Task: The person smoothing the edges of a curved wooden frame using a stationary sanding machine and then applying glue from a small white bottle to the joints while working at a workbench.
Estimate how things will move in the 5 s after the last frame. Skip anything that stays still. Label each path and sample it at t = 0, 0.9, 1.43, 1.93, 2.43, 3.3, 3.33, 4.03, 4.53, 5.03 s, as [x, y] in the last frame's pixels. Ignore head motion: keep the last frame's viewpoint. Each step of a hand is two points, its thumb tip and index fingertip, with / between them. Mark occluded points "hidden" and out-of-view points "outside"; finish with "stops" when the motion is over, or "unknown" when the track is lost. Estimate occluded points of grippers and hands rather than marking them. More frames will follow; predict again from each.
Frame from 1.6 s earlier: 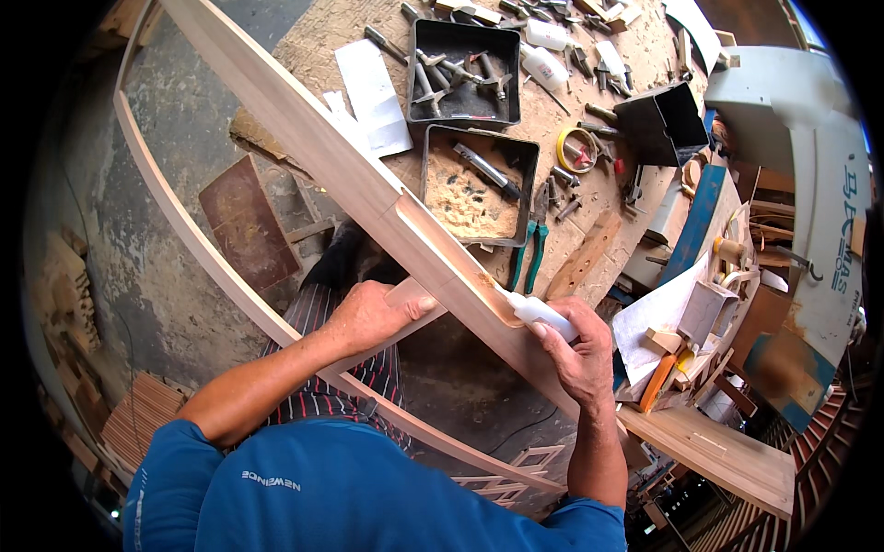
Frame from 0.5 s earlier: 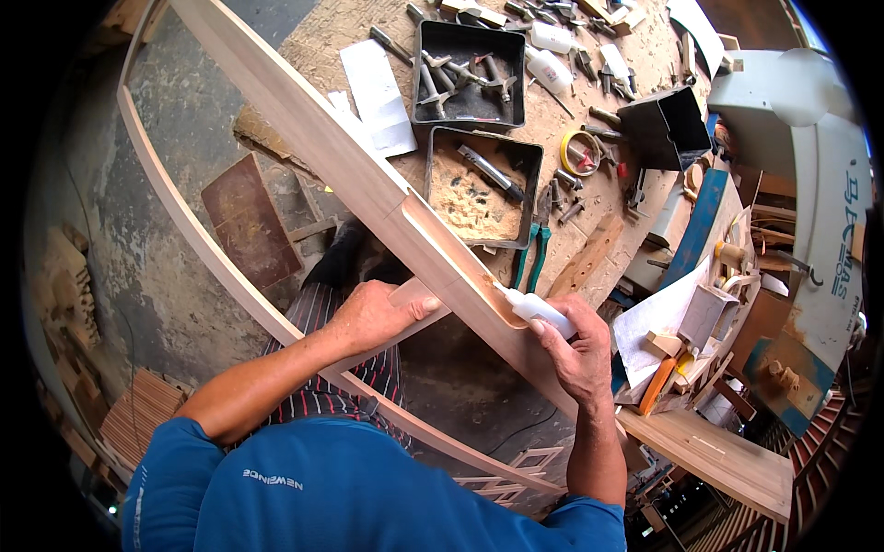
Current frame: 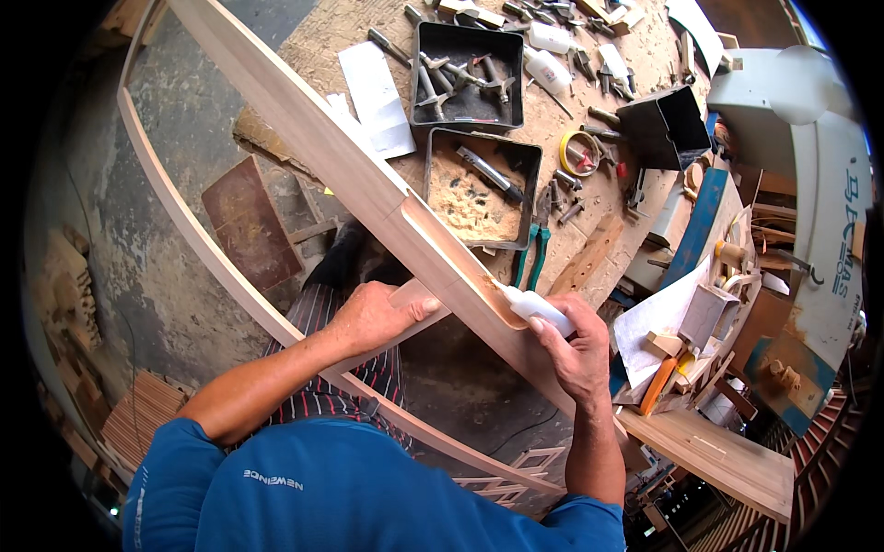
long wooden frame: [428, 269] [427, 270] [433, 280] [422, 278] [426, 278] [420, 279] [420, 281] [418, 297] [416, 310] [416, 315]
small white glue bottle: [539, 310] [538, 308] [600, 263] [605, 207] stops
left hand: [438, 303]/[406, 317] [437, 304]/[406, 316] [426, 302]/[400, 310] [421, 303]/[391, 311] [423, 304]/[397, 310] [420, 307]/[407, 310] [420, 309]/[406, 311] [425, 339]/[417, 324] [426, 356]/[424, 322] [425, 356]/[430, 325]
right hand: [538, 323]/[541, 309] [537, 321]/[539, 308] [595, 272]/[609, 251] [603, 204]/[621, 194] [518, 236]/[533, 223] [513, 296]/[520, 297] [512, 300]/[518, 299] [503, 334]/[503, 328] [502, 348]/[502, 341] [504, 356]/[503, 346]

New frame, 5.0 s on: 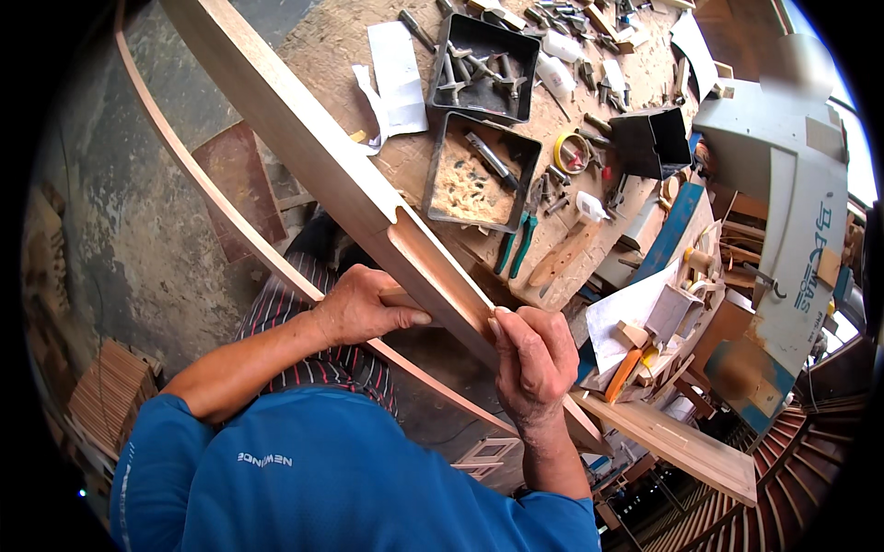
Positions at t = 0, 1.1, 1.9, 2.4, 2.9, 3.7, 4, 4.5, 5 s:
long wooden frame: [417, 283] [416, 284] [407, 292] [400, 293] stops
left hand: [424, 323]/[428, 294] [424, 324]/[430, 297] [410, 328]/[410, 294] [407, 327]/[413, 303] stops
right hand: [505, 323]/[509, 310] [498, 323]/[511, 315] [520, 333]/[531, 314] [492, 315]/[485, 309] [481, 313]/[475, 314] [486, 306]/[477, 309] [487, 315]/[480, 317] [489, 316]/[481, 316] [482, 312]/[478, 316]

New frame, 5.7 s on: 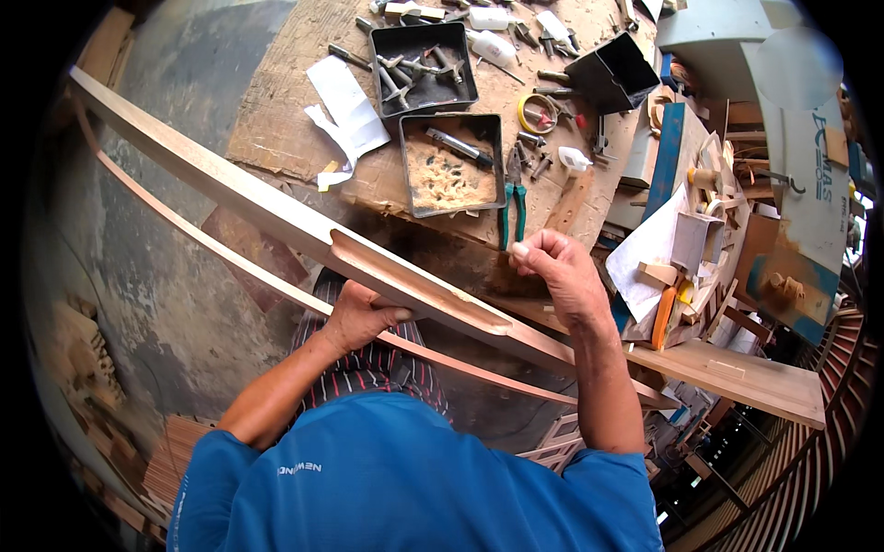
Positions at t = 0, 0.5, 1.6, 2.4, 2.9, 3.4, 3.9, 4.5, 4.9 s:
long wooden frame: [399, 294] [388, 291] [397, 283] [409, 279] stops
small white glue bottle: [575, 160] [575, 160] [541, 302] [515, 297] [518, 299] [518, 299] [519, 300] [523, 306] [524, 308]
left hand: [412, 316]/[409, 299] [398, 315]/[392, 297] [410, 309]/[404, 285] [417, 309]/[414, 286] stops
right hand: [521, 244]/[521, 255] [543, 192]/[571, 179] [542, 314]/[540, 289] [519, 317]/[522, 290] [524, 318]/[527, 292] [524, 317]/[528, 291] [525, 319]/[529, 292] [529, 323]/[534, 298] [529, 325]/[534, 301]

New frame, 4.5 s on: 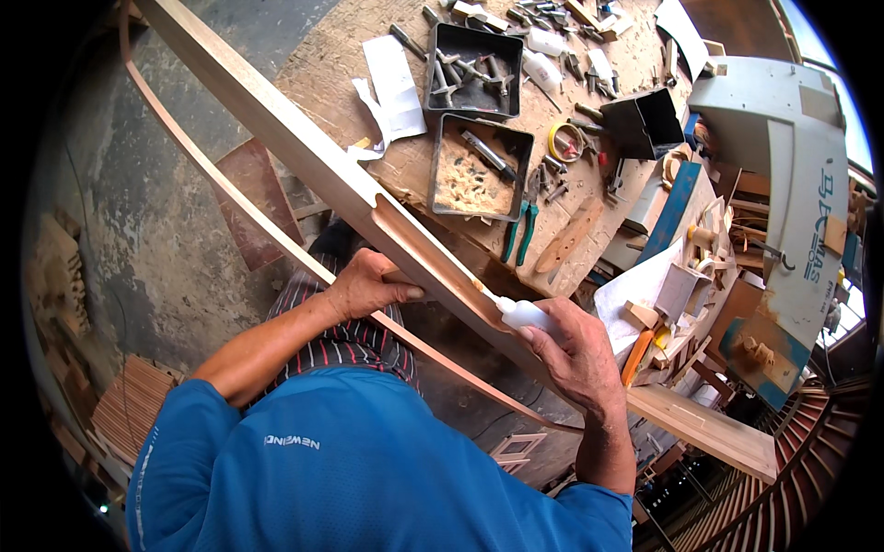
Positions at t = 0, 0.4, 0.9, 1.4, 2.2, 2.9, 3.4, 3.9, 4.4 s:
long wooden frame: [416, 269] [417, 270] [419, 271] [419, 273] [412, 276] [382, 272] [379, 277] [399, 292] [370, 311]
small white glue bottle: [525, 316] [526, 318] [522, 318] [520, 318] [523, 319] [587, 204] [590, 197] [603, 196] [603, 196]
right hand: [527, 333]/[534, 311] [526, 335]/[534, 313] [527, 334]/[531, 312] [521, 335]/[528, 313] [525, 334]/[530, 313] [579, 206]/[585, 201] [585, 206]/[601, 208] [557, 374]/[556, 361] [536, 398]/[538, 384]

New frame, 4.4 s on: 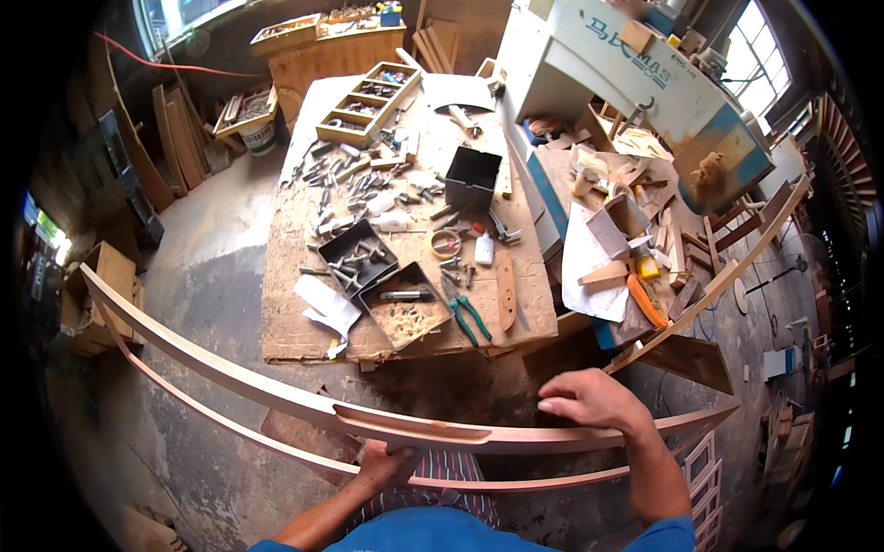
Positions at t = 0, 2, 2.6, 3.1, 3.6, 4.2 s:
long wooden frame: [403, 437] [469, 407] [619, 521] [665, 546] outside hidden
small white glue bottle: [485, 248] outside outside hidden hidden hidden
left hand: [412, 449]/[410, 444] [435, 413]/[443, 418] [615, 543]/[611, 503] [643, 547]/[669, 549] outside unknown
right hand: [546, 402]/[545, 393] outside outside outside unknown

